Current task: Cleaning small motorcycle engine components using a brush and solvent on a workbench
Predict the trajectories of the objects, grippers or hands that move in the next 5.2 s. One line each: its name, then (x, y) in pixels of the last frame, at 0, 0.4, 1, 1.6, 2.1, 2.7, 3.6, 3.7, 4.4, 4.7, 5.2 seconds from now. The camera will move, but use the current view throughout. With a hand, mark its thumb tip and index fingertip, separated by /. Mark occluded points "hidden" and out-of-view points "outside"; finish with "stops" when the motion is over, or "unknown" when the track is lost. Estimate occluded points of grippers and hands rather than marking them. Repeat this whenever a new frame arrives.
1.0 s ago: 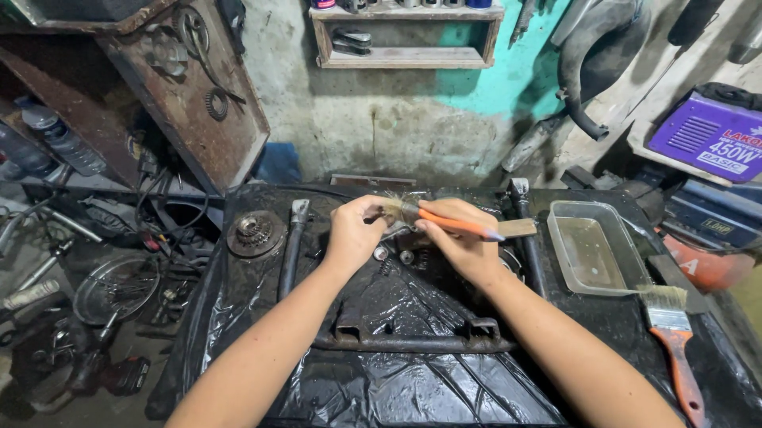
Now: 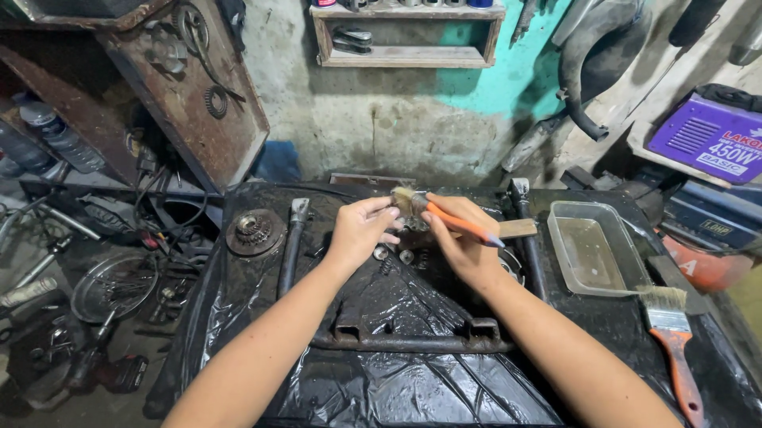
small orange-handled paintbrush: (446, 219) (442, 219) (454, 215) (455, 220) (463, 217) (446, 228) (451, 225) (446, 228) (445, 224) (451, 219) (465, 217)
small metal coil spring: (388, 208) (389, 206) (391, 209) (390, 201) (397, 195) (391, 197) (382, 200) (380, 207) (381, 216) (386, 215) (395, 210)
left hand: (398, 212)/(394, 200) (396, 211)/(391, 199) (396, 214)/(398, 200) (391, 202)/(385, 194) (385, 191)/(400, 195) (381, 194)/(393, 192) (352, 182)/(387, 200) (356, 181)/(386, 203) (362, 185)/(403, 209) (371, 189)/(404, 203) (391, 198)/(400, 197)
right hand: (427, 214)/(428, 198) (424, 216)/(422, 200) (435, 209)/(437, 195) (431, 212)/(432, 198) (443, 209)/(444, 192) (422, 223)/(425, 206) (431, 218)/(433, 204) (427, 227)/(428, 210) (424, 225)/(423, 209) (430, 212)/(430, 200) (448, 210)/(441, 198)

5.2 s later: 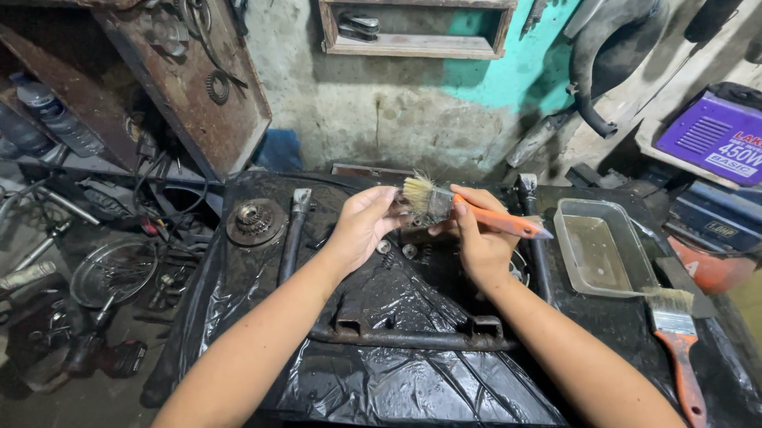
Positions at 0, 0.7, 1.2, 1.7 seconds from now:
small orange-handled paintbrush: (473, 213) (454, 212) (459, 214) (431, 243)
small metal coil spring: (400, 203) (395, 195) (395, 201) (388, 192)
right hand: (456, 204)/(449, 192) (432, 205)/(436, 191) (434, 209)/(438, 189) (410, 234)/(404, 221)

